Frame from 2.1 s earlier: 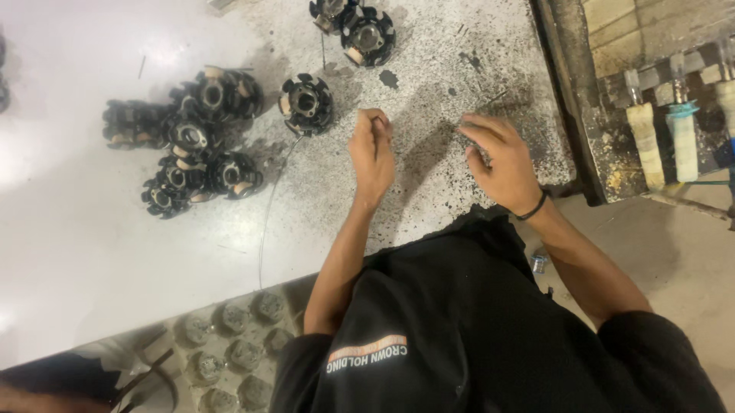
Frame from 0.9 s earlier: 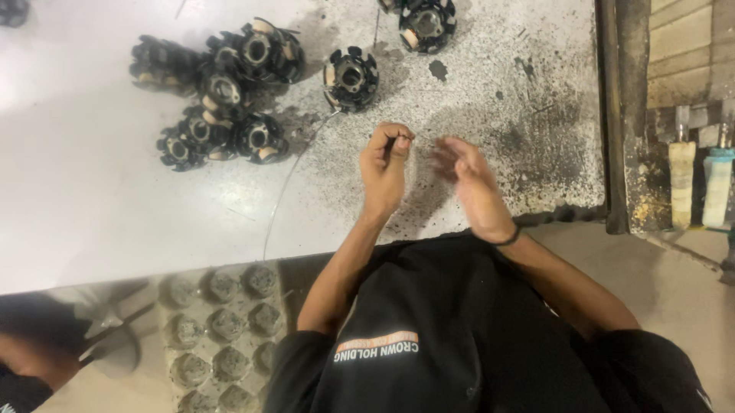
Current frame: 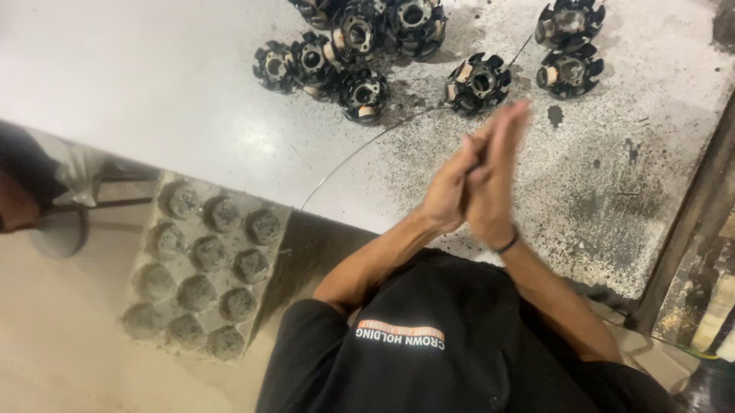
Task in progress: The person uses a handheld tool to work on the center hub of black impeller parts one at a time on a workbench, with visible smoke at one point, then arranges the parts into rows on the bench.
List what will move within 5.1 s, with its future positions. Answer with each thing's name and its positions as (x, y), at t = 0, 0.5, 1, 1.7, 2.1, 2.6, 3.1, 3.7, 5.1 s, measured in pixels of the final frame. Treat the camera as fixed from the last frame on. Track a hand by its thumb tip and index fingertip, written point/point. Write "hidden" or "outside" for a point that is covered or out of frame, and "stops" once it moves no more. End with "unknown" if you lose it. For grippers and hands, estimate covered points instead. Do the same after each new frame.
black impeller part: (570, 23) (570, 23) (570, 23) (570, 23) (570, 23) (623, 46) (676, 17) (693, 16) (693, 16)
black impeller part: (570, 70) (570, 70) (570, 70) (576, 64) (564, 128) (589, 138) (633, 92) (644, 80) (664, 78)
black impeller part: (479, 83) (479, 83) (479, 83) (479, 83) (479, 83) (479, 83) (479, 83) (474, 80) (628, 137)
left hand: (466, 135)/(501, 114) (435, 145)/(456, 110) (245, 96)/(251, 98) (504, 127)/(513, 91) (532, 82)/(549, 41) (592, 84)/(601, 52) (636, 51)/(660, 18) (462, 113)/(462, 49) (540, 222)/(571, 168)
right hand: (489, 159)/(515, 110) (439, 173)/(446, 104) (497, 139)/(502, 103) (568, 93)/(596, 64) (534, 154)/(557, 140) (551, 166)/(571, 153) (589, 117)/(611, 105) (593, 115)/(623, 94) (582, 164)/(602, 150)

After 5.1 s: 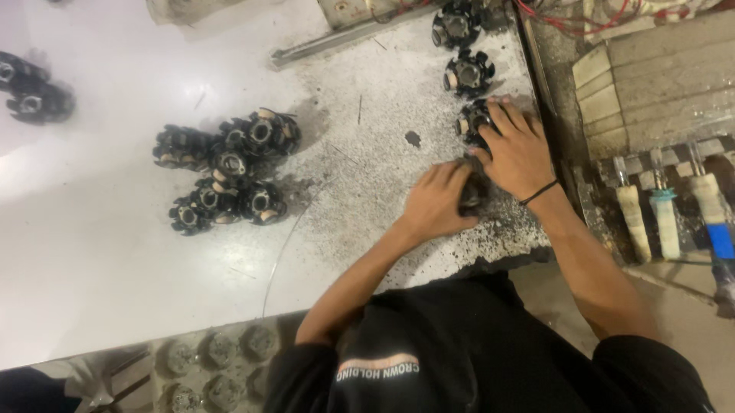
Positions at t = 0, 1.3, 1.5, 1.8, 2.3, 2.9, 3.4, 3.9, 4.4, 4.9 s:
black impeller part: (469, 193) (492, 173) (492, 169) (498, 165) (488, 169) stops
black impeller part: (268, 131) (366, 150) (452, 210) (503, 229) (500, 220) (496, 223) stops
black impeller part: hidden hidden (360, 159) (360, 159) (365, 157) (414, 129) (406, 90) (412, 46) stops
black impeller part: hidden hidden hidden hidden hidden (349, 163) (405, 148) (394, 93) (401, 88) (406, 95)
black impeller part: (231, 165) (231, 165) (231, 165) (231, 165) (231, 165) (231, 165) (231, 165) (231, 165) (231, 165) (250, 161)
left hand: (473, 217)/(465, 163) (374, 176)/(367, 154) (441, 238)/(448, 223) (470, 220)/(480, 189) (389, 174)/(361, 141) (393, 176)/(377, 158) (406, 121)/(396, 86) (419, 72)/(411, 49) (393, 80)/(384, 39) (294, 155)/(266, 127)
right hand: (480, 152)/(487, 133) (482, 198)/(493, 177) (484, 198)/(492, 178) (486, 258)/(495, 236) (490, 233)/(501, 218) (421, 157)/(426, 133) (428, 187)/(441, 160) (420, 135)/(429, 115) (424, 145)/(438, 105) (424, 118)/(431, 98)

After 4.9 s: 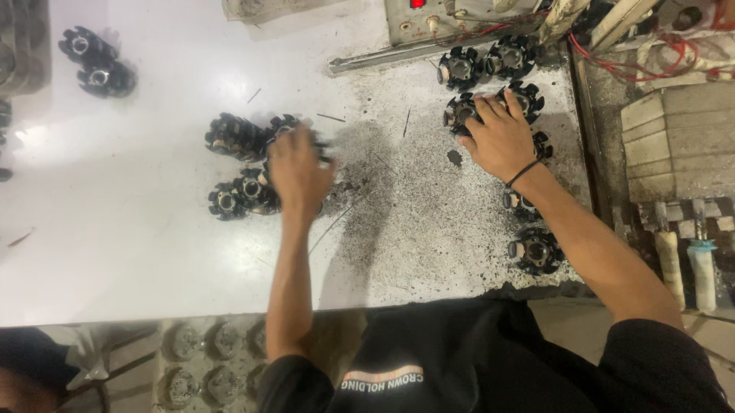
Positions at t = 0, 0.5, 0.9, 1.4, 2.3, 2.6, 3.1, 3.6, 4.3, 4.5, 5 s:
black impeller part: (294, 157) (459, 189) (473, 159) stops
black impeller part: (300, 198) (300, 198) (300, 198) (301, 195) (479, 210) stops
black impeller part: hidden hidden hidden hidden (314, 195) (314, 194) (471, 273) (485, 257) stops
black impeller part: hidden (280, 160) (280, 160) (280, 160) (280, 160) (280, 160) (280, 160) (280, 160) (393, 158) (399, 122) (408, 95)
black impeller part: (284, 128) (284, 128) (284, 128) (284, 128) (284, 128) (284, 128) (284, 128) (284, 128) (284, 128) (296, 133) (424, 162)
left hand: (331, 158)/(309, 128) (455, 149)/(454, 121) (463, 140)/(465, 112) (325, 205)/(303, 194) (451, 188)/(451, 154) (338, 207)/(318, 202) (458, 297)/(469, 275) (426, 207)/(424, 172) (349, 138)/(334, 120) (319, 136)/(309, 140) (414, 124)/(410, 102)
right hand: (462, 141)/(471, 123) (456, 221)/(472, 191) (467, 191)/(481, 175) (486, 202)/(496, 178) (463, 239)/(485, 221) (476, 238)/(491, 213) (480, 268)/(483, 243) (474, 286)/(491, 263) (400, 183)/(404, 151) (403, 150)/(410, 127) (424, 191)/(432, 169)

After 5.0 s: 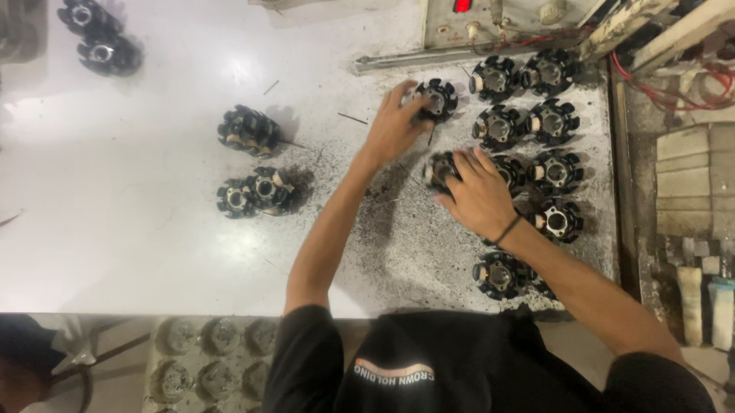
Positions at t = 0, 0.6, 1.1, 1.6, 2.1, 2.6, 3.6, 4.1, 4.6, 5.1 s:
black impeller part: (434, 101) (444, 85) stops
black impeller part: (444, 172) (449, 131) stops
black impeller part: (241, 127) (241, 127) (280, 131) (446, 192) (450, 174) stops
black impeller part: hidden hidden hidden (328, 142) (328, 142) (434, 217) (449, 223) stops
black impeller part: hidden hidden hidden hidden hidden (333, 151) (450, 276) (452, 268) stops
black impeller part: (268, 188) (268, 188) (268, 188) (268, 188) (268, 188) (268, 188) (268, 188) (269, 185) (376, 194) (387, 179)
left hand: (433, 129)/(431, 106) (428, 99)/(426, 63) (294, 131)/(279, 125) (444, 194)/(444, 166) (391, 148)/(373, 126) (440, 242)/(429, 217) (440, 254)/(442, 229) (305, 182)/(281, 177) (354, 186)/(363, 176) (345, 199)/(339, 185)
right hand: (438, 200)/(448, 177) (447, 166)/(452, 140) (439, 154)/(446, 136) (449, 212)/(451, 187) (448, 215)/(461, 185) (460, 196)/(457, 176) (450, 308)/(456, 279) (452, 276)/(457, 249) (397, 211)/(380, 177) (404, 158)/(397, 175)

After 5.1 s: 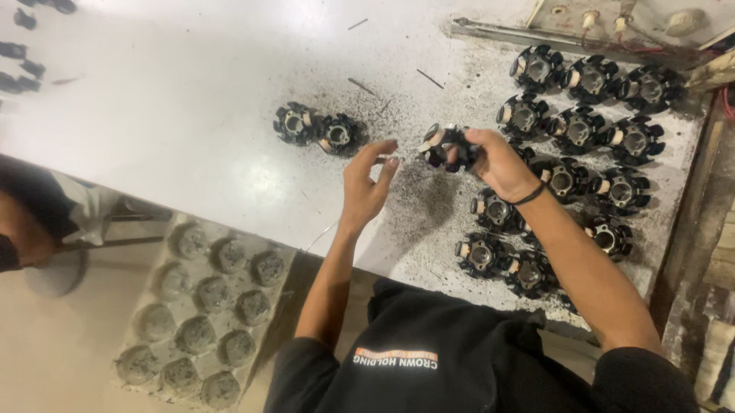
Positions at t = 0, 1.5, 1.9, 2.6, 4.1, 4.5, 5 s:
black impeller part: (448, 148) (455, 207) (458, 133) (468, 107) stops
black impeller part: (338, 134) (338, 134) (347, 134) (449, 163) (455, 154) stops
black impeller part: (294, 124) (294, 124) (294, 124) (294, 124) (425, 203) (422, 210) (410, 200)
left hand: (395, 158)/(392, 142) (433, 200)/(434, 178) (382, 143)/(362, 123) (450, 173)/(452, 152) (416, 236)/(424, 190) (395, 229)/(421, 197) (366, 213)/(394, 174)
right hand: (464, 135)/(449, 152) (473, 189)/(453, 211) (450, 146)/(467, 142) (459, 169)/(466, 148) (442, 247)/(431, 232) (417, 235)/(409, 228) (396, 240)/(388, 217)

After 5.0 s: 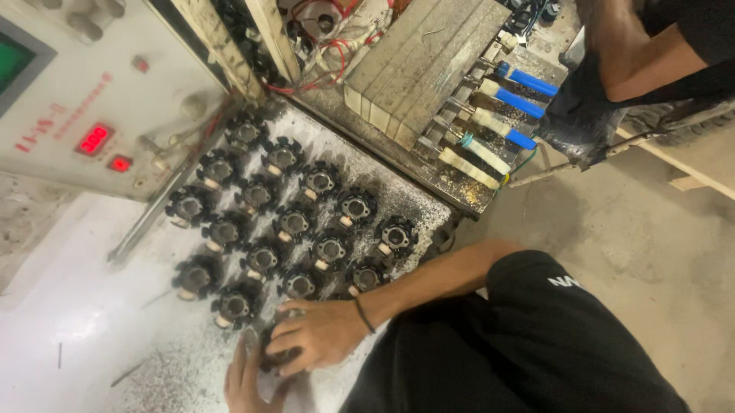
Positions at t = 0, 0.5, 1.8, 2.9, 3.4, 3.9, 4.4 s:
black impeller part: (196, 278) (196, 278) (196, 278) (196, 278) (196, 278) (228, 279) (223, 280)
black impeller part: (235, 305) (235, 305) (235, 305) (268, 300) (274, 299) stops
black impeller part: (279, 342) (298, 352) (314, 340) (323, 331) (315, 337) (311, 343) (311, 343)
left hand: (287, 379)/(255, 339) (315, 372)/(269, 345) (342, 355)/(292, 323) (279, 346)/(267, 336) (321, 336)/(290, 333) (305, 324)/(269, 310) (253, 194)/(211, 177)
right hand: (315, 369)/(288, 371) (322, 327)/(303, 322) (314, 307)/(306, 292) (300, 307)/(285, 297) (265, 286)/(261, 277) (257, 273)/(251, 268) (239, 194)/(212, 171)

